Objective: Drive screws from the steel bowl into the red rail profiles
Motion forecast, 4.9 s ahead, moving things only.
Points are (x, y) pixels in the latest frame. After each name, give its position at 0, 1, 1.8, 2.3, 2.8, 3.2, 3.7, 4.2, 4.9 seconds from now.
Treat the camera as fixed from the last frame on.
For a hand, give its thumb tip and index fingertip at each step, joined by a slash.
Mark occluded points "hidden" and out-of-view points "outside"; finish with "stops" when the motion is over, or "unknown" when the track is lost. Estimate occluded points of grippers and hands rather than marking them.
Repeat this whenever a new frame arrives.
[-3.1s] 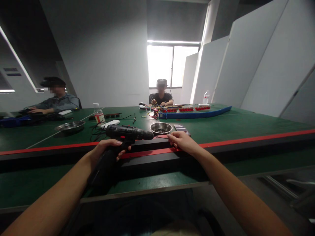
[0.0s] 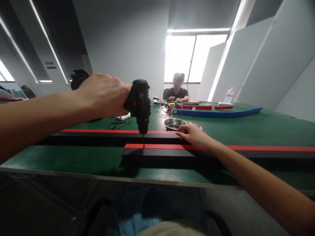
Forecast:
black cordless drill: (138, 102) (138, 103) (129, 123) (124, 136) (139, 127) (138, 126) (137, 128) (139, 129) (141, 131)
long red and black rail profile: (226, 154) (226, 154) (227, 153) (233, 153) (220, 152) (205, 151) (200, 150) stops
right hand: (176, 132)/(178, 135) (176, 129)/(182, 133) (197, 143)/(202, 145) (200, 161)/(205, 148) (187, 160)/(193, 145) (179, 160)/(187, 147) (168, 124)/(173, 125) (172, 127)/(173, 125) (175, 119)/(176, 121)

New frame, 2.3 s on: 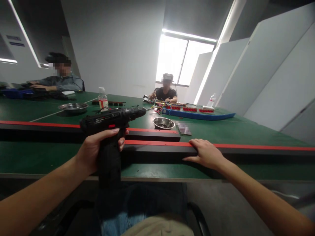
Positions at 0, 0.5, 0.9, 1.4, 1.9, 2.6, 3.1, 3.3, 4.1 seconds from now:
black cordless drill: (110, 134) (128, 125) (126, 125) (125, 126) (127, 128) (129, 129) stops
long red and black rail profile: (212, 152) (201, 151) (189, 150) (185, 150) stops
left hand: (119, 132)/(126, 132) (134, 120)/(139, 122) (132, 120)/(137, 122) (131, 121)/(137, 124) (134, 124)/(140, 127) (136, 126)/(141, 129) stops
right hand: (184, 159)/(189, 147) (173, 158)/(179, 145) (166, 159)/(173, 146) (157, 124)/(162, 125) (160, 127)/(162, 125) (163, 120)/(165, 121) (167, 118)/(168, 119) (171, 115)/(170, 118) (169, 117)/(169, 121)

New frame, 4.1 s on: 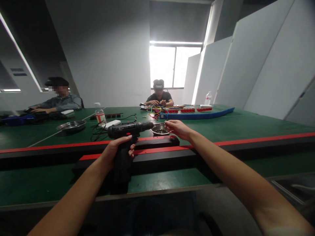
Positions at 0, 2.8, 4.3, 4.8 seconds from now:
black cordless drill: (126, 141) hidden (134, 110) (97, 131)
small dark screw: (165, 123) hidden (145, 152) (145, 154)
right hand: (164, 122)/(166, 126) (160, 129)/(164, 134) (162, 128)/(165, 131) (163, 128)/(167, 130)

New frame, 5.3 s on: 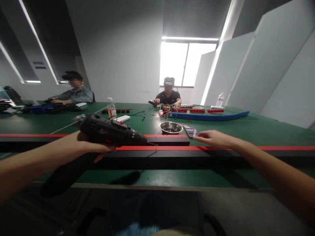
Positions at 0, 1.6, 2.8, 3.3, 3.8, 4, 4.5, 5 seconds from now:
black cordless drill: hidden (141, 132) (142, 135) (143, 136) (143, 135) (132, 128) (137, 119) (153, 107)
small dark screw: hidden hidden (180, 119) (179, 121) (178, 122) (175, 145) (170, 148) (169, 147)

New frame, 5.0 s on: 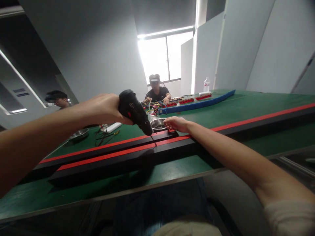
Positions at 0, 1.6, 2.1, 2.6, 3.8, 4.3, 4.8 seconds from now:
black cordless drill: (131, 110) (131, 111) (109, 126) (135, 133) (130, 137) stops
long red and black rail profile: (170, 147) (170, 147) (173, 147) (153, 154) (150, 155) stops
left hand: (133, 124)/(130, 111) (129, 124)/(125, 117) (119, 131)/(119, 128) (142, 126)/(143, 131) (134, 130)/(136, 134) stops
right hand: (164, 124)/(166, 125) (196, 126)/(201, 128) (206, 123)/(209, 127) (177, 131)/(179, 134) (159, 130)/(159, 128) unknown

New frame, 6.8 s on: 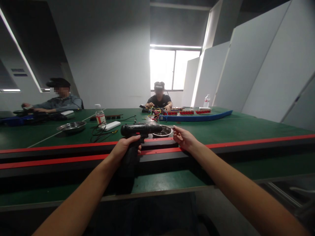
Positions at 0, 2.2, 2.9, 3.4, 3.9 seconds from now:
black cordless drill: (134, 140) hidden (131, 121) (132, 128) (133, 135)
long red and black rail profile: (149, 160) (149, 160) (149, 160) (150, 160) (135, 162)
small dark screw: (173, 128) hidden (155, 153) (155, 153) hidden
right hand: (172, 126)/(176, 129) (160, 140)/(162, 144) (210, 141)/(211, 144) (210, 141)/(209, 144) (184, 143)/(184, 145)

